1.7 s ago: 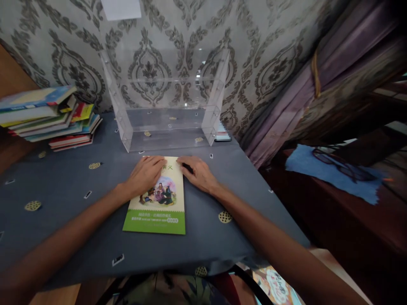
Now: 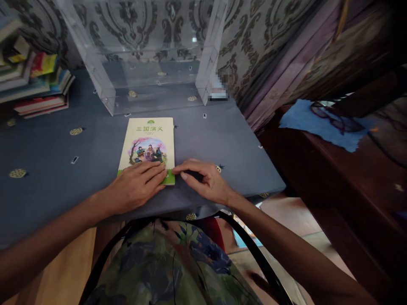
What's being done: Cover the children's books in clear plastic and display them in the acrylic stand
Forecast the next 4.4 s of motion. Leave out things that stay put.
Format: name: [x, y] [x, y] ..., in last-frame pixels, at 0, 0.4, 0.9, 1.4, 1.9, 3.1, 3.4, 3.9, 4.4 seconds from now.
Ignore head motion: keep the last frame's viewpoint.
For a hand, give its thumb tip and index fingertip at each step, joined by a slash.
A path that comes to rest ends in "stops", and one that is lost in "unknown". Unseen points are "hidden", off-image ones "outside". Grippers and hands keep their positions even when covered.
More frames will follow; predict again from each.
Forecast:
cream and green illustrated book: [148, 151] [148, 152] [144, 150] [122, 141] [124, 139] [125, 145] [128, 146] [133, 142] [146, 89]
left hand: [162, 185]/[170, 174] [158, 181]/[170, 175] [156, 179]/[158, 178] [156, 143]/[153, 136] [158, 140]/[155, 135] [139, 127]/[135, 128] [132, 123]/[124, 125] [122, 90]/[131, 103] [76, 24]/[117, 57]
right hand: [181, 174]/[170, 174] [182, 174]/[169, 173] [166, 192]/[157, 188] [137, 179]/[132, 179] [178, 112]/[170, 112] [169, 131]/[161, 129] [165, 138]/[158, 136] [168, 123]/[173, 106] [177, 43]/[174, 74]

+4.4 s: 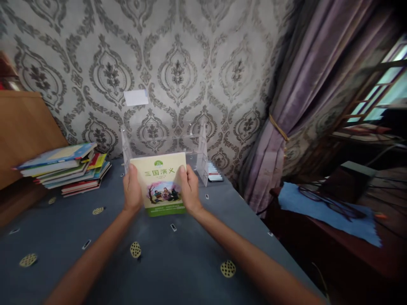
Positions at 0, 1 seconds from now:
left hand: [134, 164]/[147, 168] [151, 181]/[155, 184]
right hand: [181, 168]/[180, 178] [185, 182]/[179, 191]

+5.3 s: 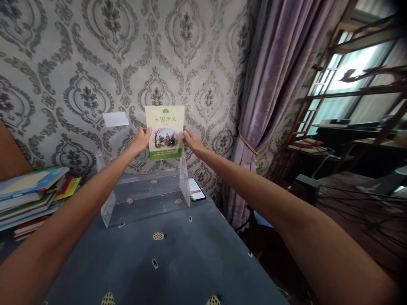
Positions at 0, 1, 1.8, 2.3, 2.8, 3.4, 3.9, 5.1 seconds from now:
blue book with yellow text panel: [25, 184] [7, 188] [25, 253] [45, 277] [49, 291] [99, 303] [128, 280] [129, 278]
left hand: [149, 127]/[146, 133] [44, 189]/[35, 187] outside/[18, 275] [27, 262]/[23, 252] [33, 281]/[40, 261] [95, 277]/[104, 253] [131, 250]/[136, 238] [129, 247]/[134, 235]

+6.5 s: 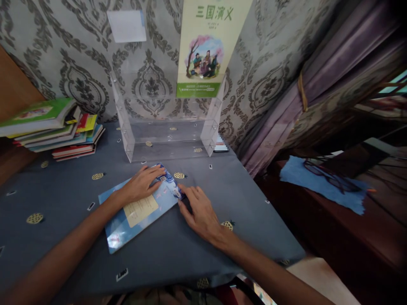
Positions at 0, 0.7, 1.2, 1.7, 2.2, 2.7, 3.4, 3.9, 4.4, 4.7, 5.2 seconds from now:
blue book with yellow text panel: [140, 204] [142, 203] [142, 205] [140, 203] [140, 199] [140, 204] [150, 197] stops
left hand: [160, 181]/[167, 173] [161, 180]/[166, 176] [162, 181]/[166, 176] [162, 183]/[169, 179] [176, 200]/[183, 196] [145, 188]/[149, 177] [146, 181]/[139, 181] [165, 169]/[170, 164] stops
right hand: [180, 199]/[175, 186] [168, 166]/[159, 157] [169, 169]/[159, 160] [187, 190]/[174, 179] [189, 190]/[177, 180] [184, 200]/[176, 195] [174, 165]/[170, 166] [178, 172]/[169, 167] [179, 178]/[167, 177] [180, 189]/[167, 190] [187, 229]/[170, 229]

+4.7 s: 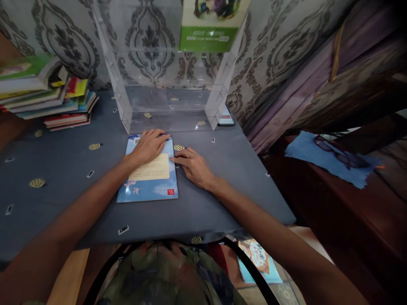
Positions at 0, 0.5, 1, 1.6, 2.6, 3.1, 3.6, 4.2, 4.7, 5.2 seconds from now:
blue book with yellow text panel: [149, 167] [148, 166] [143, 173] [138, 175] [132, 176] [132, 175] [132, 175] [132, 176] [133, 175] [132, 165]
left hand: [165, 141]/[170, 137] [165, 141]/[170, 137] [172, 158]/[173, 151] [173, 156]/[166, 156] [168, 166]/[164, 165] [166, 161]/[161, 167] [166, 161]/[160, 166] [161, 159]/[156, 161] [148, 151]/[140, 149] [146, 154]/[142, 149]
right hand: [180, 161]/[166, 161] [185, 196]/[169, 195] [164, 201]/[151, 206] [184, 140]/[177, 132] [181, 146]/[172, 140] [186, 141]/[178, 134] [185, 145]/[175, 137] [175, 157]/[169, 155] [166, 153]/[160, 152] [159, 143]/[153, 140]

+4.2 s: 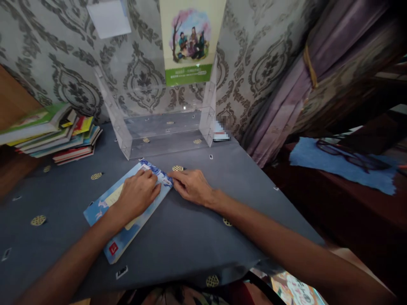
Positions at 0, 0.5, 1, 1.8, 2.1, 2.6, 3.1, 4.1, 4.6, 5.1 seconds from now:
blue book with yellow text panel: [130, 204] [132, 203] [131, 192] [129, 194] [129, 194] [129, 194] [129, 203] [123, 186] stops
left hand: [158, 183]/[154, 185] [146, 176]/[138, 174] [143, 179]/[140, 174] [137, 223]/[146, 211] [136, 221]/[147, 213] [137, 225]/[145, 213] [123, 217]/[122, 198] [155, 200]/[145, 192] [155, 191]/[160, 183] [138, 225]/[148, 213]
right hand: [173, 180]/[166, 178] [164, 176]/[158, 175] [157, 167]/[151, 164] [158, 183]/[149, 179] [155, 198]/[144, 195] [149, 239]/[142, 233] [163, 231]/[155, 233] [166, 171]/[155, 170] [167, 172]/[156, 166] [167, 172]/[156, 170]

